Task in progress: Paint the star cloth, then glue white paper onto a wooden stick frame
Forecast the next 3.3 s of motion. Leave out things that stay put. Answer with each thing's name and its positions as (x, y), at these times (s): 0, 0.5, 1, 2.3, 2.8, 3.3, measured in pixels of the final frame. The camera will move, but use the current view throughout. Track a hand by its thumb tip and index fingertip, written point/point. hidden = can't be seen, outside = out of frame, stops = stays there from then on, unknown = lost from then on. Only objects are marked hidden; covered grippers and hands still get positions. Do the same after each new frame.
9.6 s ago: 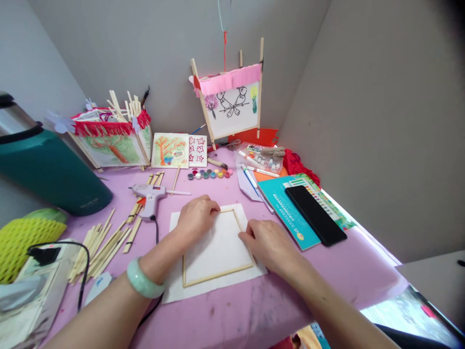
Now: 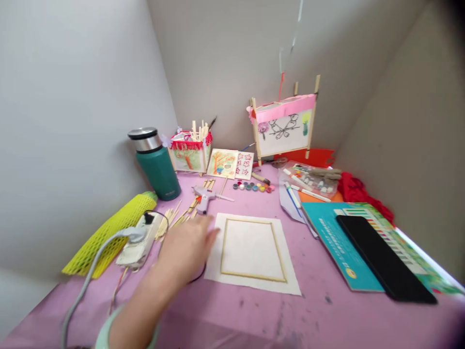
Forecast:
lilac hot glue gun: (205, 198) (204, 193) (204, 193) (196, 244) (207, 252) (184, 266)
left hand: (214, 234)/(213, 228) (212, 201)/(199, 201) (209, 199)/(202, 193) (209, 249)/(209, 245) (215, 254)/(217, 255) (203, 273)/(210, 271)

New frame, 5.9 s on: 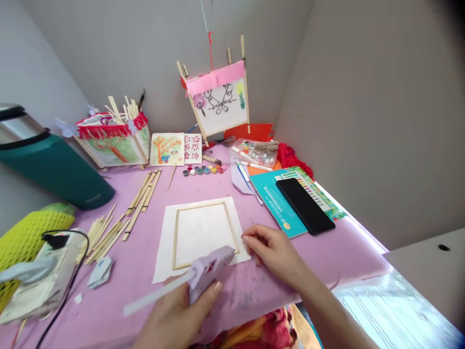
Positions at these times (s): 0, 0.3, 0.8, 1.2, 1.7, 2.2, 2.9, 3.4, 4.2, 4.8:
lilac hot glue gun: (209, 269) (206, 262) (210, 260) (211, 258) (210, 258) (209, 257) (209, 257) (205, 257) stops
left hand: (213, 283)/(209, 292) (219, 276)/(211, 297) (224, 270)/(210, 300) (230, 267)/(213, 299) (227, 269)/(209, 300) (229, 266)/(212, 302) (229, 268)/(211, 304) (227, 267)/(209, 306) (224, 271)/(207, 303) (205, 279)/(205, 293)
right hand: (248, 237)/(244, 245) (246, 238)/(233, 240) (245, 238)/(233, 240) stops

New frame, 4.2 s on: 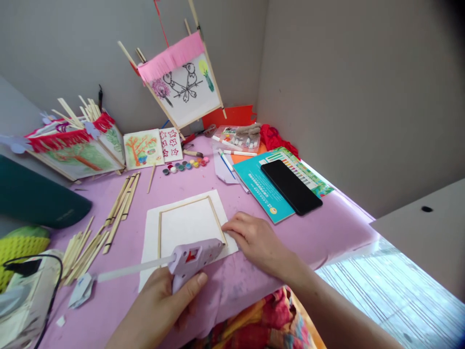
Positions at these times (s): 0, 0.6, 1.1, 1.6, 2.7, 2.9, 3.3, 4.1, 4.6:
lilac hot glue gun: (193, 259) (191, 259) (119, 212) hidden (107, 226) stops
left hand: (206, 271)/(193, 305) (179, 286)/(186, 297) (102, 234)/(92, 220) unknown
right hand: (231, 230)/(221, 231) (231, 232)/(221, 233) (230, 232)/(221, 234) (226, 229)/(220, 233) (222, 234)/(217, 240) (222, 233)/(217, 239) (222, 233)/(216, 239) (222, 233)/(217, 241) (229, 237)/(226, 239)

